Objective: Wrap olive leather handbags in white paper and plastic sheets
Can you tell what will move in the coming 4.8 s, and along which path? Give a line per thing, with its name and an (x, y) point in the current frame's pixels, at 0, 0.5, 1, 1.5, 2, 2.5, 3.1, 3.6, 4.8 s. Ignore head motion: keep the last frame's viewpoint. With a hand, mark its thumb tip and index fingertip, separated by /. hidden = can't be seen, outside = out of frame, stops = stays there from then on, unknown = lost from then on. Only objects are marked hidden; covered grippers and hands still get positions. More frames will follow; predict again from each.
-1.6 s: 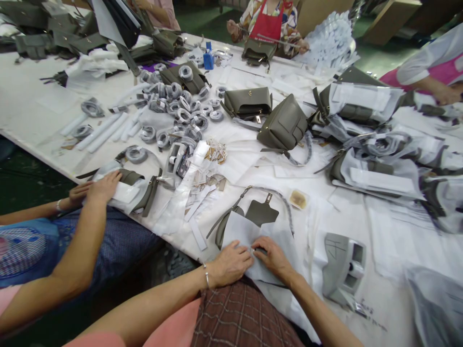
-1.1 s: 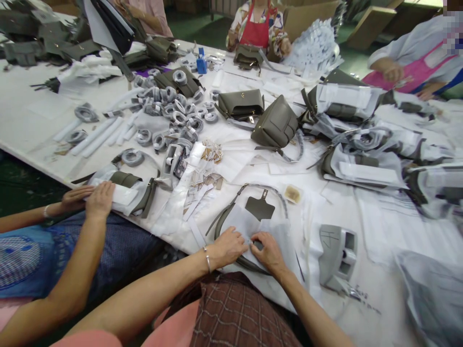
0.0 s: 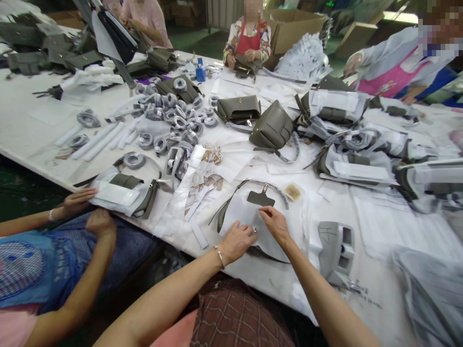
left hand: (251, 240)/(257, 238) (250, 235)/(257, 230) (254, 236)/(258, 226) (259, 241)/(258, 226) (255, 214)/(255, 205) (258, 214)/(250, 208) (258, 213)/(252, 207) (258, 215)/(252, 209) (244, 211)/(251, 210)
right hand: (261, 212)/(259, 212) (260, 192)/(265, 189) (261, 206)/(258, 203) (262, 211)/(258, 205) (257, 210)/(256, 207) (259, 205)/(258, 206) (260, 206)/(259, 205) (265, 205)/(268, 197) (258, 222)/(264, 226)

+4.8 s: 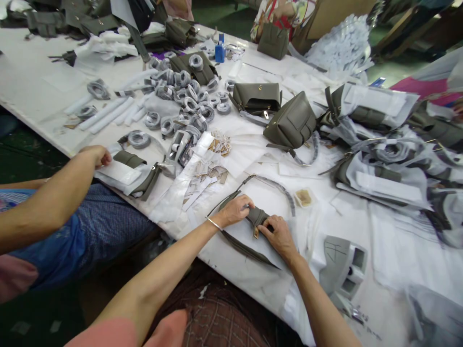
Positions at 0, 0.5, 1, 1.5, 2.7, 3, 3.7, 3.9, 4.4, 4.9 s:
thin white wrapping sheet: (258, 237) (257, 232) (256, 231) (255, 232) (258, 232) (258, 232) (258, 232) (258, 232) (259, 231) (260, 227)
left hand: (245, 211)/(253, 212) (253, 259)/(259, 240) (252, 256)/(257, 241) (255, 258)/(256, 240) (251, 255)/(256, 239) (252, 256)/(256, 241) (250, 250)/(252, 244) (249, 249)/(252, 244) (247, 244)/(252, 238) (233, 218)/(238, 219)
right hand: (258, 225)/(264, 229) (259, 225)/(264, 230) (257, 229)/(262, 230) (256, 231)/(261, 230) (253, 233)/(251, 233) (256, 232)/(253, 231) (254, 234)/(252, 236) (254, 232)/(253, 236) (262, 227)/(261, 230) (275, 237)/(274, 233)

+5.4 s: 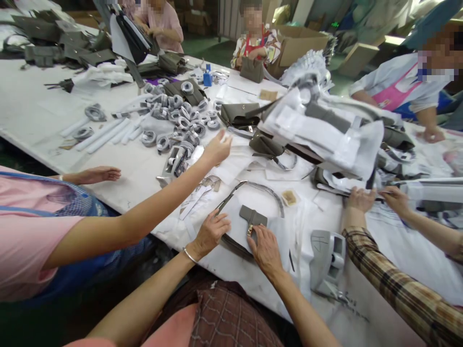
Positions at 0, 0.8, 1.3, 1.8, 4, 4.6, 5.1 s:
olive leather handbag: (250, 228) (248, 228) (247, 229) (247, 232) hidden (246, 219) (246, 218)
thin white wrapping sheet: (252, 229) (254, 230) (252, 230) (248, 233) hidden (245, 220) (247, 219)
white foam strip: hidden hidden hidden hidden hidden (246, 130) (246, 150)
white foam strip: hidden hidden hidden hidden hidden (253, 132) (253, 149)
left hand: (226, 227)/(231, 230) (243, 240)/(247, 237) (245, 234)/(246, 235) (247, 177)/(250, 176) (248, 142)/(251, 136) (243, 139)/(247, 130) (247, 163)/(250, 152)
right hand: (250, 238)/(252, 228) (253, 227)/(255, 219) (249, 220)/(248, 209) (247, 220)/(249, 208) unknown

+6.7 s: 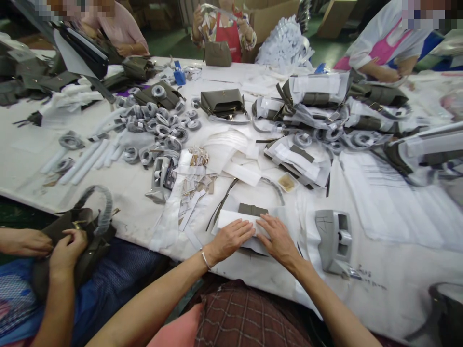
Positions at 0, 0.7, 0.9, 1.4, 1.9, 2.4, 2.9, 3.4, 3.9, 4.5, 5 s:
olive leather handbag: (248, 227) (248, 227) (249, 227) (248, 220) (250, 217) (250, 218) (249, 220) (247, 221) (247, 224) (249, 222) (249, 221)
thin white wrapping sheet: (250, 228) (250, 228) (251, 228) (250, 221) (252, 217) (252, 220) stops
left hand: (248, 238)/(256, 232) (249, 251)/(257, 234) (245, 253)/(258, 232) (244, 231)/(252, 225) (242, 225)/(252, 220) (231, 230)/(245, 227) (247, 233)/(248, 227) (253, 227)/(255, 220) (251, 227)/(254, 221) (244, 226)/(252, 220) (244, 227)/(252, 220)
right hand: (260, 232)/(255, 222) (254, 244)/(251, 226) (251, 256)/(251, 227) (256, 238)/(250, 225) (260, 231)/(251, 222) (261, 235)/(250, 221) (249, 241)/(250, 221) (263, 230)/(256, 222) (259, 234)/(255, 223) (293, 211)/(296, 198) (282, 189)/(287, 180)

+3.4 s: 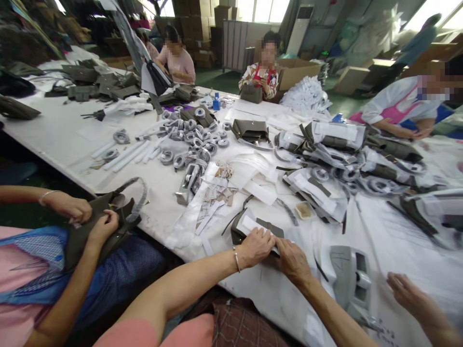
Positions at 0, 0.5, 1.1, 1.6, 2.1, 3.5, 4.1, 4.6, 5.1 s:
thin white wrapping sheet: (268, 237) (267, 242) (268, 241) (268, 241) (268, 241) (265, 242) (265, 242) (267, 236) (261, 226)
white foam strip: (260, 231) (263, 235) (265, 235) (263, 236) (264, 235) (264, 237) (264, 238) (260, 227) (256, 219)
left hand: (271, 244)/(273, 238) (268, 244)/(271, 239) (260, 242)/(269, 238) (260, 244)/(269, 239) (259, 241)/(269, 239) (263, 247)/(272, 240) (262, 247)/(274, 242) (245, 237)/(265, 229) (244, 230)/(258, 219)
right hand: (278, 251)/(272, 241) (274, 254)/(272, 241) (311, 237)/(314, 226) (299, 216)/(304, 209) (325, 276)/(327, 277) (288, 232)/(283, 232) (286, 222)/(280, 219) unknown

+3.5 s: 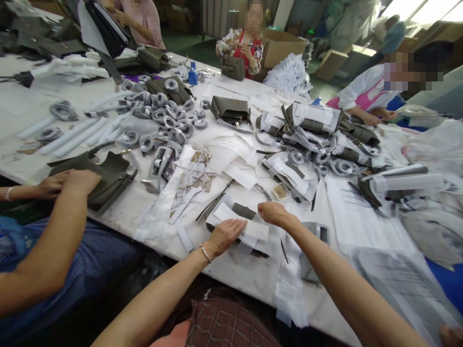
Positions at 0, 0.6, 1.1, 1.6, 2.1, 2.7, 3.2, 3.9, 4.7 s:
thin white wrapping sheet: (241, 227) (241, 226) (243, 220) (238, 212) (240, 222) (238, 224) (236, 229) (236, 227) (235, 231)
white foam strip: (240, 222) (241, 223) (236, 213) (232, 205) (236, 216) (237, 222) (231, 223) stops
left hand: (239, 231)/(248, 224) (238, 231)/(250, 226) (221, 224)/(241, 214) (220, 217)/(234, 205) (231, 227)/(244, 220) (237, 235)/(248, 229) (229, 234)/(240, 229) (239, 242)/(245, 235) (237, 249)/(253, 239)
right hand: (263, 215)/(259, 215) (262, 206)/(257, 203) unknown

